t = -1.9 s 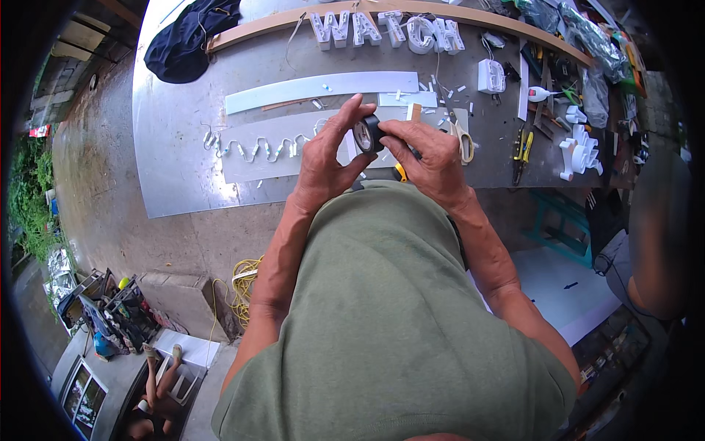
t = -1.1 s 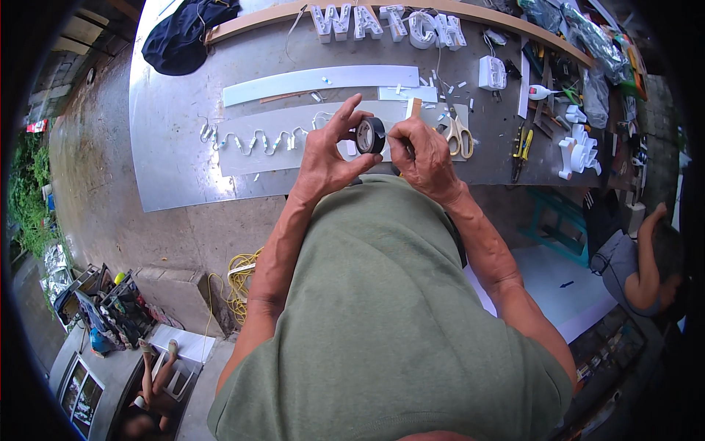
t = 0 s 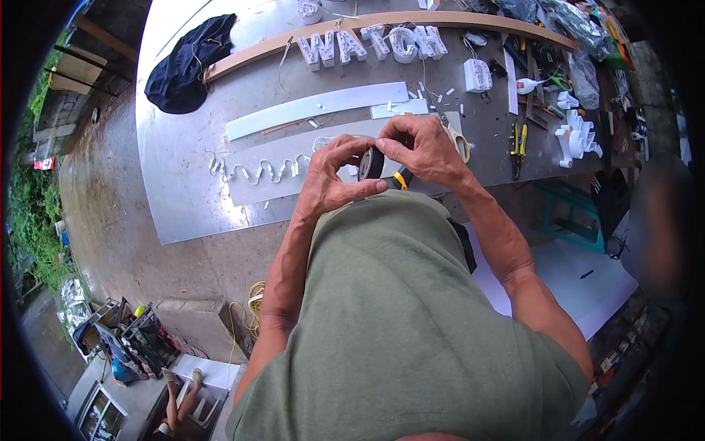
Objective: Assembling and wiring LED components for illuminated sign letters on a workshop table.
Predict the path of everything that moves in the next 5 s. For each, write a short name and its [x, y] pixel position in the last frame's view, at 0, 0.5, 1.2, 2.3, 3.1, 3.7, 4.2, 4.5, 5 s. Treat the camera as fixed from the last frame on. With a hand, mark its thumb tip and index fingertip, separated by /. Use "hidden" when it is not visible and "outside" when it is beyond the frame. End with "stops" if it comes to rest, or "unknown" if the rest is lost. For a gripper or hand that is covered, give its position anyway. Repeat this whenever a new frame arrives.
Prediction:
black electrical tape roll: [371, 164] [358, 196] [369, 199] [356, 201] [355, 195] [363, 199] [362, 203] [360, 202] [360, 139]
cream-handled scissors: [455, 137] [455, 137] hidden [446, 130] [440, 199] [429, 190] [427, 190] [423, 189] [460, 146]
left hand: [384, 187]/[377, 143] [374, 188]/[356, 184] [387, 201]/[383, 175] [377, 199]/[372, 140] [376, 200]/[373, 112] [387, 205]/[382, 117] [387, 206]/[382, 120] [384, 206]/[379, 119] [385, 154]/[356, 88]
right hand: [381, 142]/[385, 141] [380, 172]/[385, 169] [387, 131]/[394, 144] [447, 145]/[457, 140] [457, 233]/[447, 209] [437, 219]/[434, 200] [433, 219]/[431, 200] [432, 216]/[431, 202] [463, 168]/[464, 161]

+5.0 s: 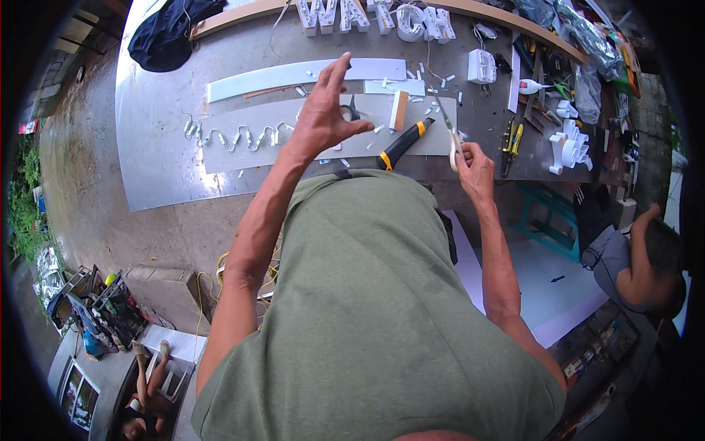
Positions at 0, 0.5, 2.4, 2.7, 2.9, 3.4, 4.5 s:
black electrical tape roll: [349, 114] [368, 97] [360, 97] stops
string of white LED modules: [245, 133] [245, 133] [233, 131] [232, 136] [224, 141] [233, 140] [234, 134]
small piece of black tape: [348, 65] hidden [331, 109] [323, 116] [317, 102] [327, 93] [336, 92]
left hand: [374, 133]/[353, 59] [387, 99]/[368, 48] [314, 127]/[311, 121] [313, 132]/[308, 127] [310, 118]/[306, 115] [315, 110]/[310, 108] [320, 117]/[313, 107]
right hand: [452, 158]/[454, 151] [460, 149]/[465, 145] [338, 116]/[332, 113] [331, 113]/[325, 108] [323, 103]/[319, 101] [334, 92]/[331, 89] [344, 93]/[337, 93]

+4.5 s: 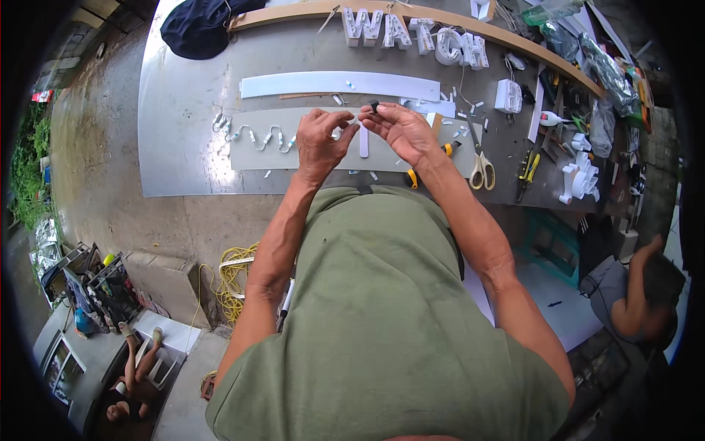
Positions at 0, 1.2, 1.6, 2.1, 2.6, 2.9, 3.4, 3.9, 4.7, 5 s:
small piece of black tape: [374, 106] [375, 107] [380, 125] [364, 132] [363, 133] [363, 132] [361, 129] [363, 131] [363, 141] [363, 144]
left hand: [356, 128]/[351, 118] [358, 127]/[355, 122] [355, 132]/[353, 127] [356, 136]/[353, 129] [356, 136]/[354, 129] [357, 134]/[354, 127] [357, 131]/[357, 125] [358, 132]/[355, 129] [356, 142]/[354, 139] [356, 144]/[355, 139]
right hand: [382, 108]/[375, 107] [382, 108]/[377, 107] [383, 127]/[381, 127] [369, 130]/[365, 132] [368, 130]/[364, 131] [368, 129]/[364, 130] [367, 128]/[363, 129] [368, 130]/[364, 132] [365, 133]/[356, 124] [367, 140]/[362, 134]

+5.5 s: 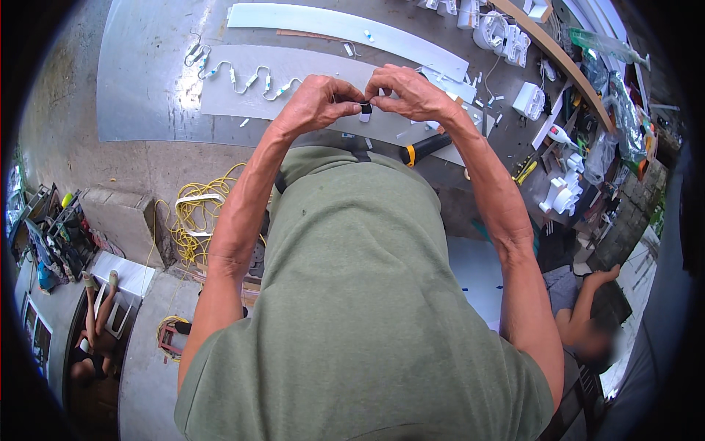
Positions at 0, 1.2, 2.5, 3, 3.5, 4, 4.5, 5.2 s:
string of white LED modules: [262, 75] [263, 76] [265, 75] [264, 76] [269, 81] [268, 81] [268, 82] [272, 89]
small piece of black tape: [366, 107] hidden hidden [369, 121] [375, 128] [377, 126] [382, 116] [386, 112]
left hand: [360, 110]/[362, 97] [359, 104]/[362, 98] [363, 117]/[364, 110] [363, 123]/[361, 119] [368, 132]/[371, 127] [367, 134]/[373, 127] [377, 122]/[373, 123] [379, 126]/[378, 115]
right hand: [375, 103]/[372, 97] [365, 97]/[370, 95] [370, 119]/[376, 115] [388, 114]/[381, 100] [383, 135]/[382, 125] [379, 133]/[381, 126] [385, 126]/[396, 101] [395, 130]/[394, 122]

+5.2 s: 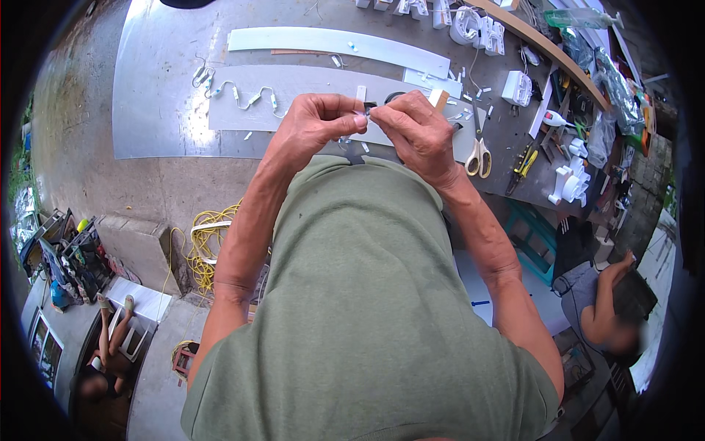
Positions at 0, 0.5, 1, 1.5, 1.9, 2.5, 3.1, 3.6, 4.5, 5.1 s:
small piece of black tape: [370, 107] [374, 119] [381, 121] [378, 133] [375, 130] [373, 131] [379, 140] [377, 128] hidden hidden
left hand: [365, 120]/[365, 114] [369, 124]/[365, 75] [377, 126]/[381, 114] [371, 132]/[371, 131] [364, 125]/[368, 129] [365, 134]/[370, 127] [374, 148]/[378, 136] [369, 131]/[367, 132] [372, 135]/[371, 90] [378, 138]/[378, 125]
right hand: [380, 123]/[377, 114] [382, 124]/[383, 117] [386, 124]/[393, 119] [387, 137]/[385, 122] [382, 134]/[376, 123] [382, 137]/[379, 125] [383, 144]/[390, 140] [380, 137]/[386, 127] [386, 136]/[386, 129] [387, 135]/[393, 130]

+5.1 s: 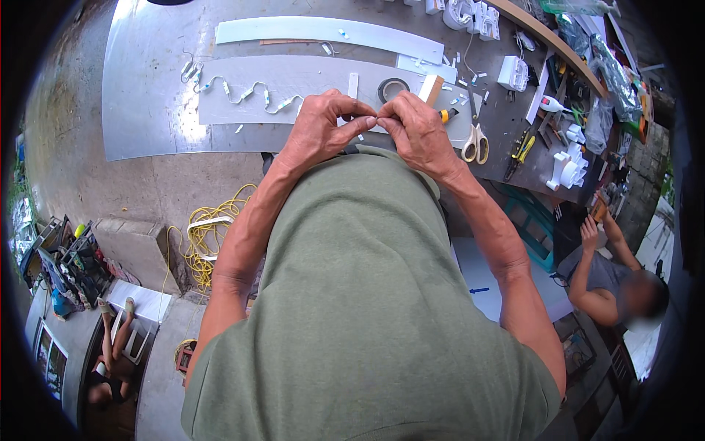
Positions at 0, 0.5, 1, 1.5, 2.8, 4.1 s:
small piece of black tape: hidden [369, 122] [368, 124] [368, 127] [372, 129] [342, 60]
left hand: [373, 125]/[372, 112] [359, 120]/[361, 123] [359, 122]/[360, 125] [360, 127]/[362, 126] [370, 131]/[367, 125] [333, 67]/[337, 59]
right hand: [381, 121]/[388, 117] [380, 129]/[378, 117] [373, 130]/[370, 119] [379, 130]/[377, 122] [377, 132]/[380, 125] [381, 53]/[381, 43]

